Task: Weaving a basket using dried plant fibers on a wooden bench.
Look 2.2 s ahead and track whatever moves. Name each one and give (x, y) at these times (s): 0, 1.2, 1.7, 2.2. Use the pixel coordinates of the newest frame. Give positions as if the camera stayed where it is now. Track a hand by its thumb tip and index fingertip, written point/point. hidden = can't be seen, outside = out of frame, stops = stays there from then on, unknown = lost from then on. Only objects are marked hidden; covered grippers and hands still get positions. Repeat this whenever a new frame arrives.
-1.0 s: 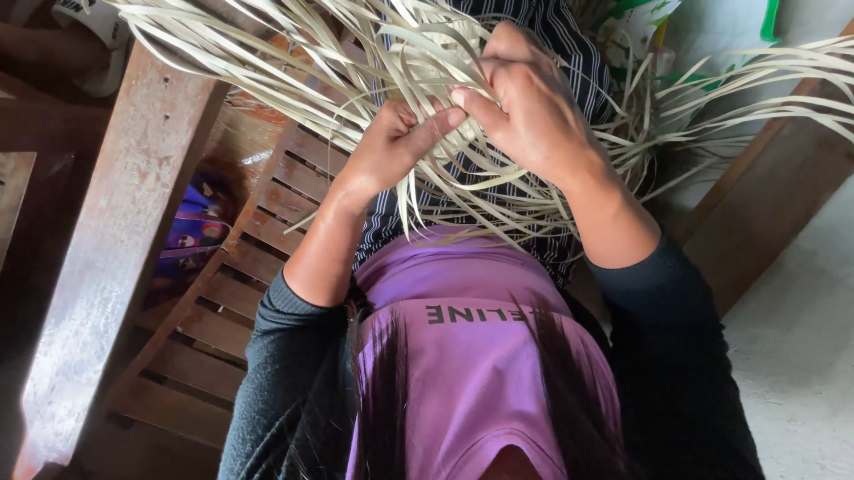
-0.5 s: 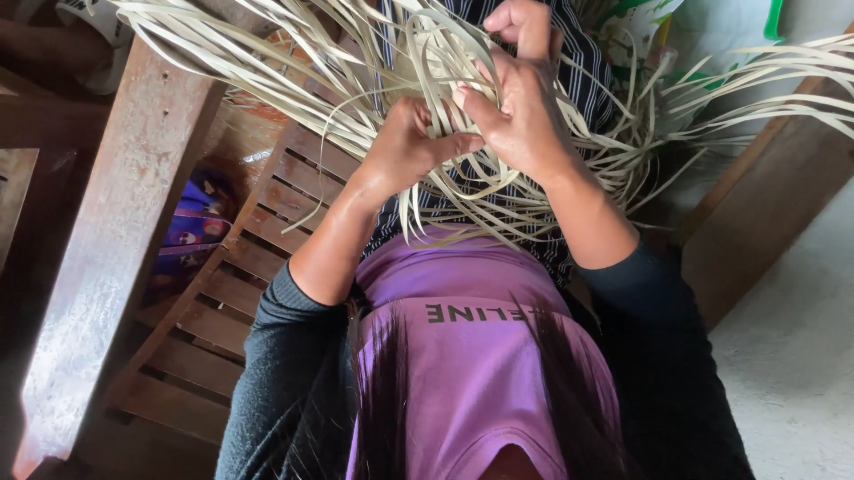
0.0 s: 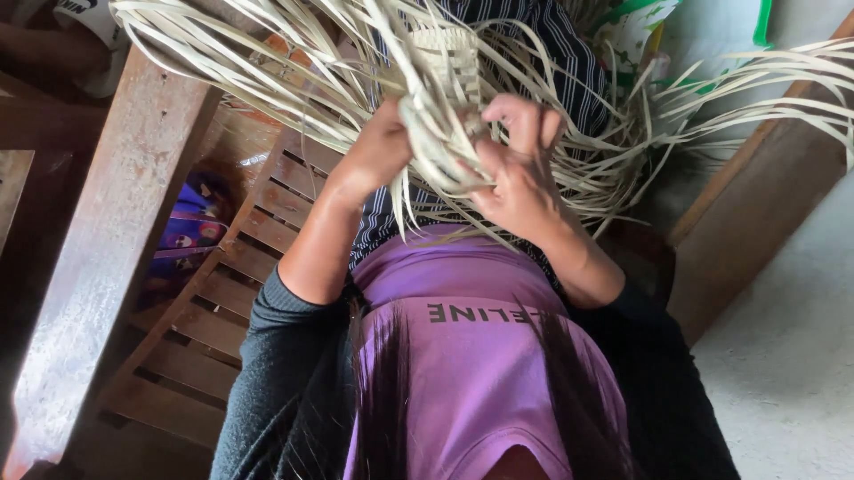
left hand: (449, 116)/(474, 123) (465, 129)/(451, 151) (477, 149)/(462, 150) (478, 145)/(471, 126)
right hand: (455, 154)/(472, 155) (497, 159)/(494, 165) (491, 110)/(477, 97) (469, 96)/(473, 81)

